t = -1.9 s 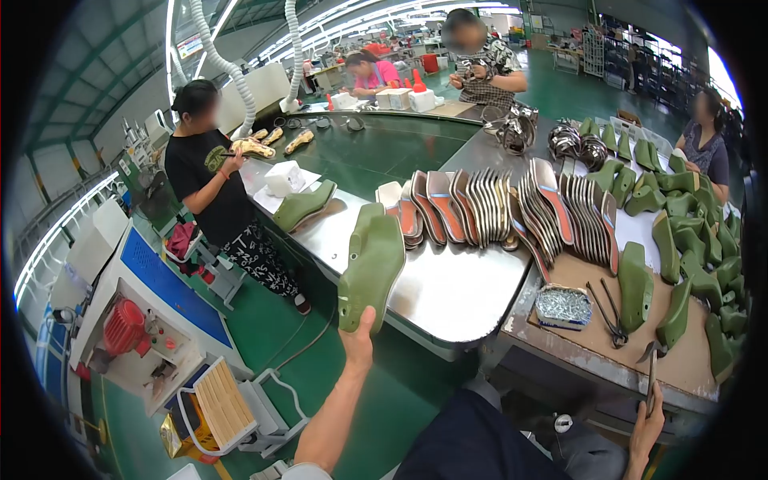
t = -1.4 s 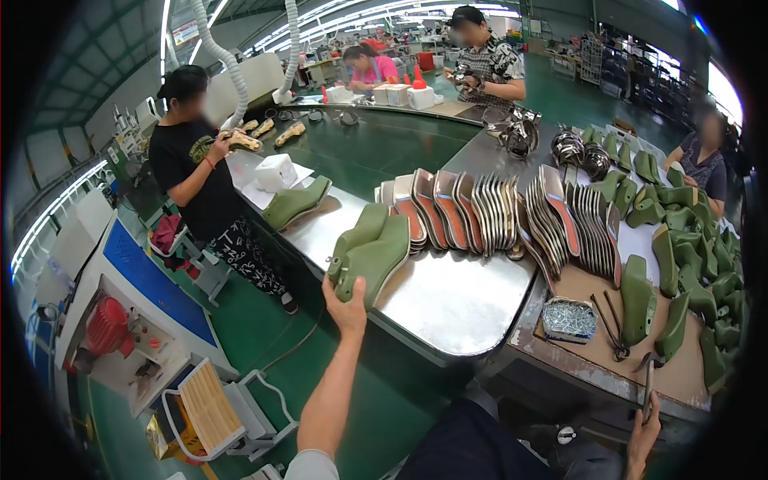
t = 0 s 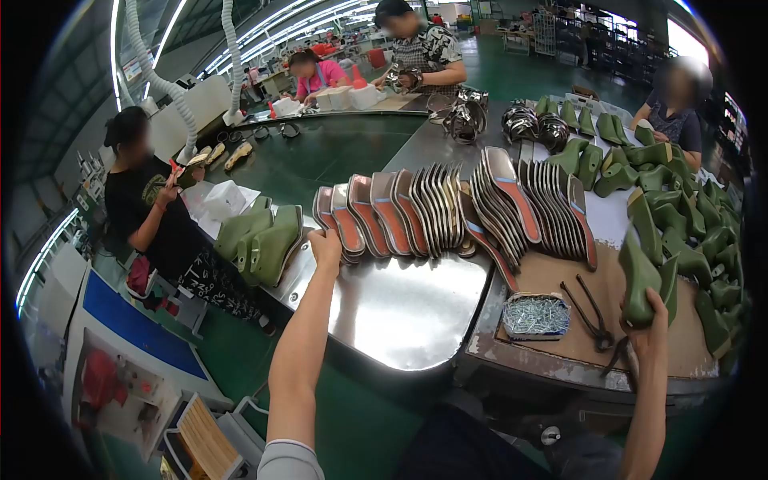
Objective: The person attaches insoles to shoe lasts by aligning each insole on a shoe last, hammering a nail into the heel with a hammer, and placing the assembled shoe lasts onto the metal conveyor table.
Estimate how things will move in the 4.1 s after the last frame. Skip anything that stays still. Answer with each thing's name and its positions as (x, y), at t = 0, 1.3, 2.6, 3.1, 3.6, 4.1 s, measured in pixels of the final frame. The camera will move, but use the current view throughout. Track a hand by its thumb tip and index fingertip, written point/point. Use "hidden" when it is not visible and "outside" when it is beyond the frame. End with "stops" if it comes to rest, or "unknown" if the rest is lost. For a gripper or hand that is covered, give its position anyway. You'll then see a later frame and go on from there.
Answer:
wooden-handled hammer: (629, 360) (629, 360) (629, 360) (633, 358) (635, 449) (630, 451)
green shoe last: (640, 278) (539, 432) (528, 421) (558, 431) (554, 431) (550, 437)
orange and yellow insole: (326, 214) (553, 410) (528, 414) (562, 426) (557, 426) (552, 432)
left hand: (331, 231)/(327, 233) (518, 397)/(504, 355) (572, 427)/(573, 426) (578, 435)/(581, 432) (572, 440)/(580, 436) (570, 447)/(584, 430)
right hand: (648, 293)/(638, 286) (557, 452)/(580, 434) (549, 452)/(568, 432) (645, 401)/(650, 379) (622, 479)/(646, 451) outside/(630, 466)

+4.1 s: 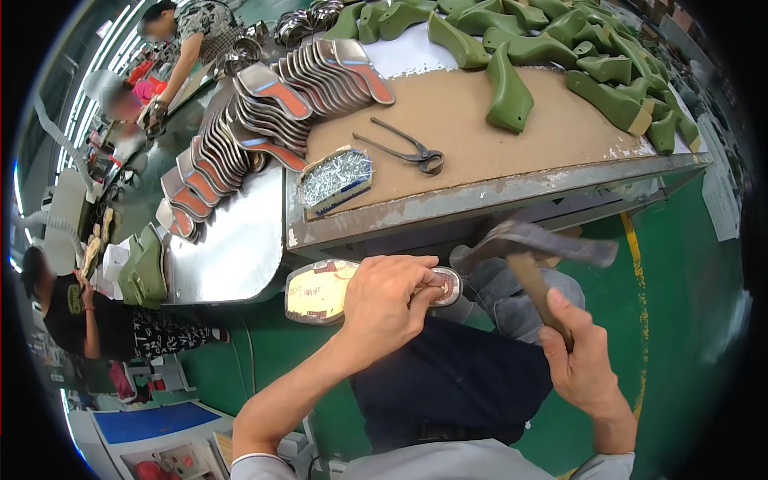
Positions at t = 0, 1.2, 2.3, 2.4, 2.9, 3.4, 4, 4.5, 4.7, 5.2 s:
wooden-handled hammer: (530, 276) (524, 297) (565, 162) (564, 155) (564, 120) stops
green shoe last: (370, 296) (368, 303) (360, 307) (319, 271) (166, 281) (167, 260) stops
orange and yellow insole: (367, 289) (369, 297) (344, 303) (291, 298) (177, 279) (161, 251) hidden hidden hidden hidden
green shoe last: (508, 90) (508, 90) (508, 90) (508, 90) (501, 79) (462, 78) (463, 87) (486, 79) stops
green shoe last: (530, 48) (530, 48) (530, 48) (530, 48) (530, 48) (530, 48) (530, 48) (507, 44) (495, 38) (361, 202)
orange and yellow insole: (274, 91) (274, 91) (274, 91) (274, 91) (274, 91) (274, 91) (274, 94) (239, 127) (251, 128) (307, 139)
left hand: (433, 297)/(434, 270) (429, 317)/(421, 272) (411, 315)/(399, 256) (316, 301)/(285, 240) (176, 298)/(175, 311) (202, 218)/(186, 204) (283, 108)/(284, 102) (239, 137)/(252, 132) (269, 134)/(266, 120) (283, 201)/(420, 196)
right hand: (536, 331)/(542, 297) (540, 351)/(543, 334) (581, 203)/(580, 177) (580, 185)/(581, 166) (491, 97)/(523, 81) (500, 110)/(482, 69) (479, 60)/(482, 39) (539, 63)/(551, 55) (526, 40)/(544, 42) (331, 99)/(357, 54)

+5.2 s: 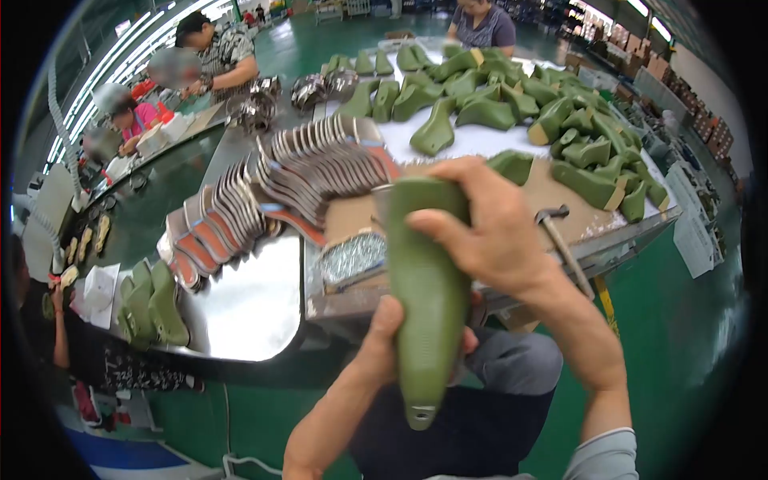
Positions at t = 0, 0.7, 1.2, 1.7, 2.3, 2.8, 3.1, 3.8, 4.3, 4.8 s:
wooden-handled hammer: (564, 248) (564, 248) (564, 248) (564, 248) (564, 248) (570, 275) (555, 346) (526, 372) (545, 357) (676, 323)
green shoe last: (426, 294) (394, 345) (385, 343) (389, 345) (402, 357) (405, 355) (400, 354) (408, 357) (403, 362) (399, 365)
orange and yellow insole: (386, 240) (387, 352) (381, 355) (385, 356) (401, 359) (405, 357) (401, 357) (409, 357) (405, 362) (400, 365)
left hand: (380, 293)/(460, 288) (320, 337)/(321, 307) (361, 252)/(355, 243) (351, 244)/(350, 236) (446, 354)/(446, 349) (450, 356)/(450, 350) (449, 356)/(451, 348) (438, 381)/(443, 341) (440, 382)/(442, 347) (440, 381)/(439, 346)
right hand: (423, 218)/(445, 184) (449, 371)/(447, 352) (440, 373)/(430, 359) (441, 373)/(434, 360) (527, 302)/(533, 273) (575, 315)/(578, 287) (561, 385)/(571, 351) (532, 398)/(531, 372) (548, 398)/(555, 376) (609, 397)/(642, 351)

